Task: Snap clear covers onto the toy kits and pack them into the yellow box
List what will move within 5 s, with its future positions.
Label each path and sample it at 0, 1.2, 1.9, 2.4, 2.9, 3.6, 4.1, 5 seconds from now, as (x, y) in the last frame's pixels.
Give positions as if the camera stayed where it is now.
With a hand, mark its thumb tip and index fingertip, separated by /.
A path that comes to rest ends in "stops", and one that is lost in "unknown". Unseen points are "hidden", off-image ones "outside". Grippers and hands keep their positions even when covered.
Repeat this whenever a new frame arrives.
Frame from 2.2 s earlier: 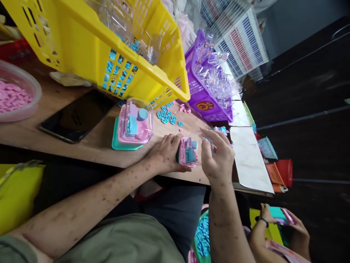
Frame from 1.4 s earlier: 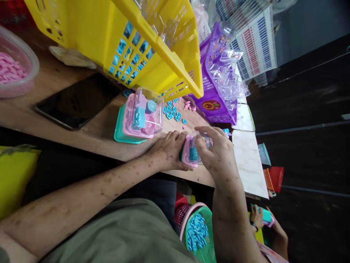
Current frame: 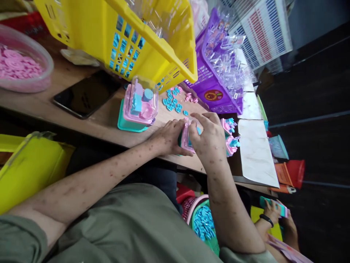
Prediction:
pink and teal toy kit: (189, 136) (199, 147) (209, 154) (182, 140) (161, 110) stops
clear plastic cover: (195, 132) (213, 148) (225, 157) (186, 136) (166, 105) stops
pink and teal toy kit: (231, 145) (231, 145) (231, 145) (231, 145) (225, 148) (193, 143) (193, 146) (195, 140)
clear plastic cover: hidden hidden hidden hidden hidden hidden (260, 79) (216, 138)
left hand: (188, 153)/(190, 123) (191, 165)/(206, 127) (197, 167)/(232, 136) (187, 153)/(205, 127) (186, 144)/(205, 125) (182, 156)/(195, 126) (184, 160)/(191, 127) (189, 157)/(195, 124)
right hand: (192, 121)/(187, 114) (225, 142)/(203, 127) (247, 157)/(222, 131) (220, 137)/(209, 122) (224, 147)/(222, 141) (228, 69)/(224, 77) (279, 68)/(269, 76) (216, 127)/(212, 117)

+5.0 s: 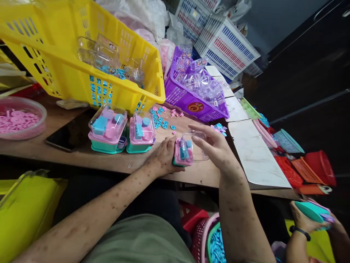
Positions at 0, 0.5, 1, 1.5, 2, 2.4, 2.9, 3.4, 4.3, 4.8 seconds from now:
pink and teal toy kit: (141, 134) (141, 134) (141, 134) (141, 134) (141, 134) (141, 134) (141, 134) (142, 141) (135, 132) (135, 132)
clear plastic cover: (142, 127) (142, 127) (142, 127) (142, 127) (142, 127) (142, 127) (142, 127) (145, 135) (136, 126) (136, 126)
pink and teal toy kit: (183, 152) (183, 151) (184, 151) (184, 152) (183, 150) (184, 151) (185, 157) (173, 148) (164, 141) (164, 141)
clear plastic cover: (196, 146) (190, 149) (190, 148) (190, 146) (191, 147) (190, 146) (191, 152) (177, 142) (167, 136) (167, 136)
pink and teal toy kit: (219, 130) (219, 130) (219, 130) (219, 130) (219, 130) (219, 130) (219, 130) (219, 130) (189, 159) (194, 163)
left hand: (182, 171)/(179, 137) (184, 172)/(176, 132) (184, 172)/(177, 131) (184, 171)/(178, 133) (179, 147)/(180, 135) (178, 145)/(181, 134) (176, 146)/(178, 135) (142, 136)/(153, 128) (190, 177)/(192, 142) unknown
right hand: (190, 136)/(187, 128) (182, 133)/(177, 131) (177, 133)/(177, 133) (175, 130)/(180, 136) (178, 132)/(180, 136) (178, 132)/(178, 133) (197, 130)/(191, 126) (173, 134)/(175, 118) (204, 159)/(203, 135) (194, 76)/(201, 65)

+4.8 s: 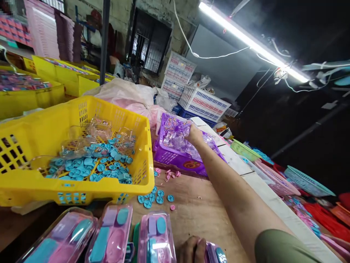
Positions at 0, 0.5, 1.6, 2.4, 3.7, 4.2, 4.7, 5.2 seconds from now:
clear plastic cover: (185, 129) (194, 125) outside outside outside outside outside outside
right hand: (182, 136)/(187, 126) (196, 121)/(199, 121) outside/(240, 249) (243, 262)/(230, 234) outside/(211, 242) outside/(206, 239) outside/(209, 243) outside/(212, 241)

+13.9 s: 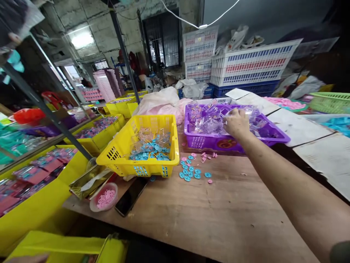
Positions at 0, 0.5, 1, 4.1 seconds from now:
clear plastic cover: hidden (238, 121) (237, 146) hidden
right hand: (224, 122)/(223, 124) (236, 121)/(234, 121) (245, 133)/(243, 137) (178, 188)/(178, 173)

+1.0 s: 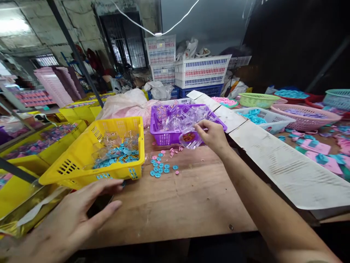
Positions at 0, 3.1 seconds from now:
right hand: (194, 126)/(194, 130) (150, 187)/(149, 173)

